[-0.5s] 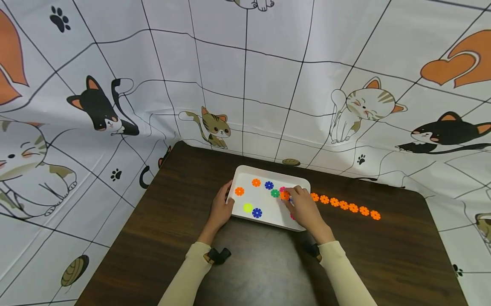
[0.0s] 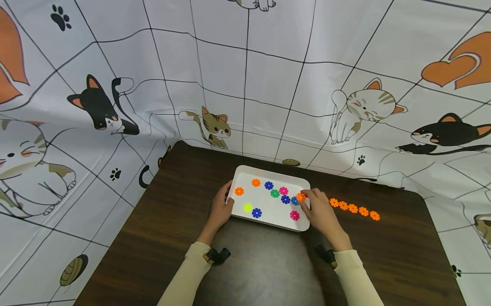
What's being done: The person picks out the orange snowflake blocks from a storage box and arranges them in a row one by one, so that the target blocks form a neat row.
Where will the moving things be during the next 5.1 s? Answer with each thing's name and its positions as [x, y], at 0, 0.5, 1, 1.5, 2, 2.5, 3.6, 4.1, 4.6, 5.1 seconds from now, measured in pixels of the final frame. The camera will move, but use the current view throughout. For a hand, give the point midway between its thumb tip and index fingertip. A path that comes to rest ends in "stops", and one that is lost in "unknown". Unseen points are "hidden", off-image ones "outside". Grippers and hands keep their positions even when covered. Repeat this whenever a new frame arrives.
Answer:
orange snowflake block: [301, 197] [315, 199] [333, 203] [345, 207] [358, 209] [374, 212] [387, 217] stops
right hand: [297, 198] [312, 200] [329, 204] [341, 207] [353, 209] [369, 211] [383, 216] [383, 217] [376, 213] [353, 209]

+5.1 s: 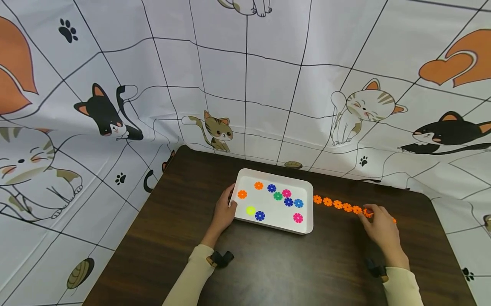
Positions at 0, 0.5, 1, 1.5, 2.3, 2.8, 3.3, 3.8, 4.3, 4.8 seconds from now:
right hand: [357, 210] [332, 205] [313, 201] [298, 197] [277, 194] [265, 192] [260, 192] [260, 188] [256, 186] [255, 187]

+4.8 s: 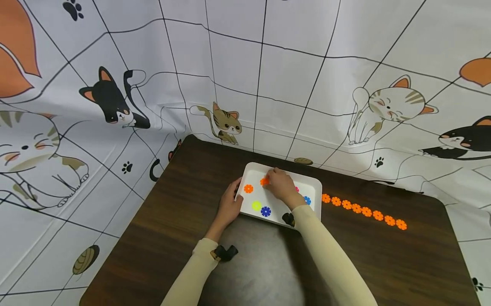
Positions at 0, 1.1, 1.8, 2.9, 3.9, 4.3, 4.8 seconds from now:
orange snowflake block: [265, 182] [266, 183] [279, 186] [310, 193] [350, 203] [369, 209] [392, 216]
right hand: [263, 183] [267, 180] [276, 189] [306, 194] [344, 203] [363, 209] [388, 216]

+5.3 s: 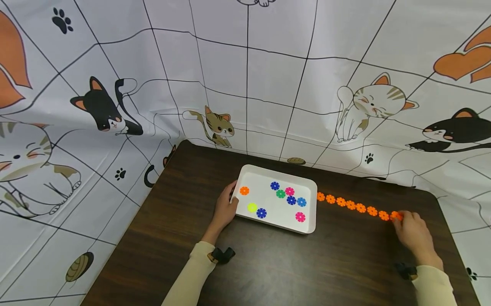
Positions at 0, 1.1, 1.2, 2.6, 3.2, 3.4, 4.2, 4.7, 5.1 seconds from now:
orange snowflake block: [397, 216] [407, 221] stops
right hand: [395, 216] [406, 220] [406, 219] [336, 201] [299, 195] [293, 194] [271, 193] [258, 193] [247, 194]

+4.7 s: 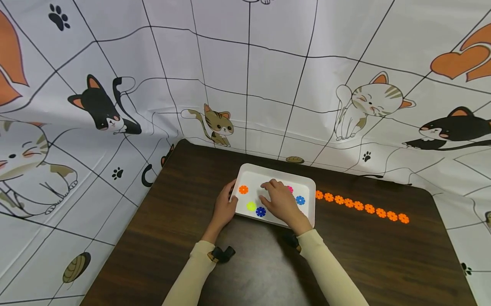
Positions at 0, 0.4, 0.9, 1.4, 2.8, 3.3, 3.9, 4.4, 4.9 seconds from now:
orange snowflake block: [243, 190] [243, 190] [243, 190] [242, 190] [268, 194] [283, 197] [300, 200] [316, 200] [327, 202]
right hand: [258, 192] [246, 193] [241, 192] [241, 191] [264, 194] [279, 198] [295, 200] [311, 200] [322, 202]

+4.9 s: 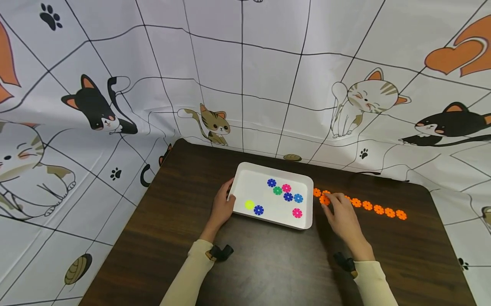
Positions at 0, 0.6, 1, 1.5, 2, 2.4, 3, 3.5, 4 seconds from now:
orange snowflake block: [325, 200] [339, 203] [350, 204] [366, 207] [382, 209] [394, 211] [410, 213] [413, 217] [413, 217]
right hand: [320, 200] [336, 203] [345, 203] [361, 206] [376, 208] [390, 210] [407, 212] [410, 214] [410, 215]

